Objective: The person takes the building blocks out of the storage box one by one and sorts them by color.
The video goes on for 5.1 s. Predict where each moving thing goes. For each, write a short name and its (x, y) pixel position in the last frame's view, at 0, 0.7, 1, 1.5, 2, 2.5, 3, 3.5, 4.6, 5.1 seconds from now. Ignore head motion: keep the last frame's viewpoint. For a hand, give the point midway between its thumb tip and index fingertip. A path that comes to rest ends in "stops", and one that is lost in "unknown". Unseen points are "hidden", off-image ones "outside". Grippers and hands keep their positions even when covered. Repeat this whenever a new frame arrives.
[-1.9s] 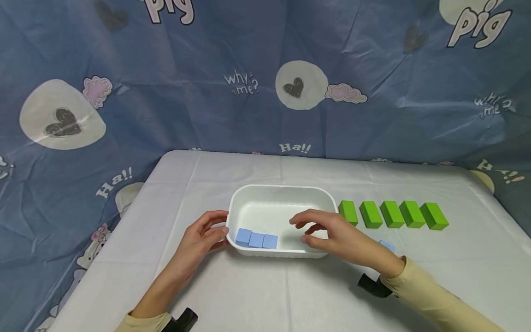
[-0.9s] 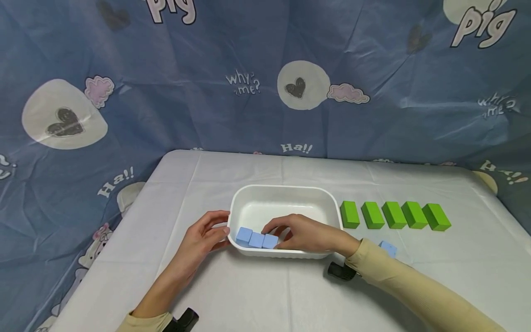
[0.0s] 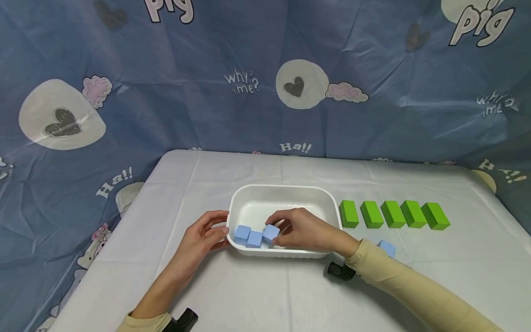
light blue cube block: (270, 234) (272, 225) (273, 222) (276, 222) (292, 219) (310, 217) (332, 216) (357, 218) (406, 234) (410, 248)
right hand: (265, 235) (268, 226) (268, 223) (272, 222) (286, 219) (305, 216) (326, 215) (352, 217) (401, 232) (404, 245)

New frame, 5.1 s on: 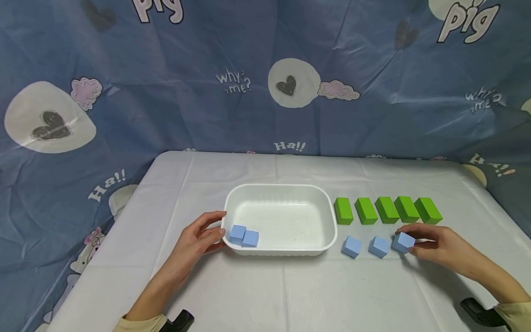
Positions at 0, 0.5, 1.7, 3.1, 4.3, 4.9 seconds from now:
right hand: (398, 240) (398, 239) (367, 216) (267, 228) (244, 237) (248, 235)

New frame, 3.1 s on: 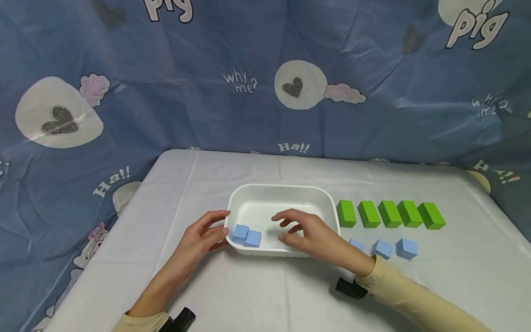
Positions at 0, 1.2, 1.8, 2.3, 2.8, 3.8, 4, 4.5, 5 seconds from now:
light blue cube block: (253, 239) (253, 238) (256, 235) (257, 230) (259, 228) (277, 216) (285, 214) (308, 210) (333, 209)
right hand: (271, 229) (248, 237) (252, 235) (254, 230) (252, 226) (271, 217) (278, 215) (302, 212) (327, 209)

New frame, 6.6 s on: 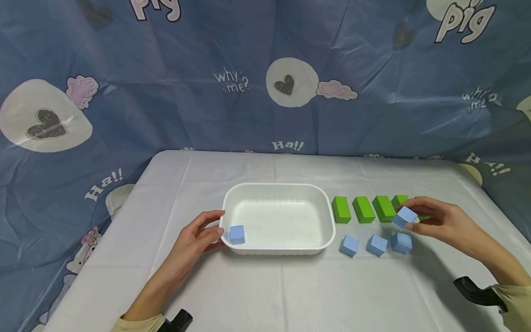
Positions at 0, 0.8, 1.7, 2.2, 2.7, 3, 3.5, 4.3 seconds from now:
light blue cube block: (405, 219) (427, 240) (421, 239) stops
right hand: (400, 216) (418, 236) (414, 233) (421, 224) (389, 215) (366, 211) (328, 213) (269, 230)

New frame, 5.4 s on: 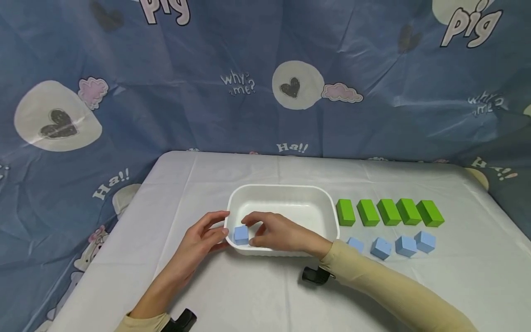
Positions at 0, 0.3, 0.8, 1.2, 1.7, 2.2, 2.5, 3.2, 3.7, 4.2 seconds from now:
light blue cube block: (241, 235) (241, 236) (242, 235) (246, 229) (253, 221) (270, 217) (282, 215) (313, 208) (340, 205) (368, 207)
right hand: (241, 234) (239, 236) (239, 236) (243, 229) (251, 222) (268, 218) (280, 216) (312, 208) (340, 204) (368, 206)

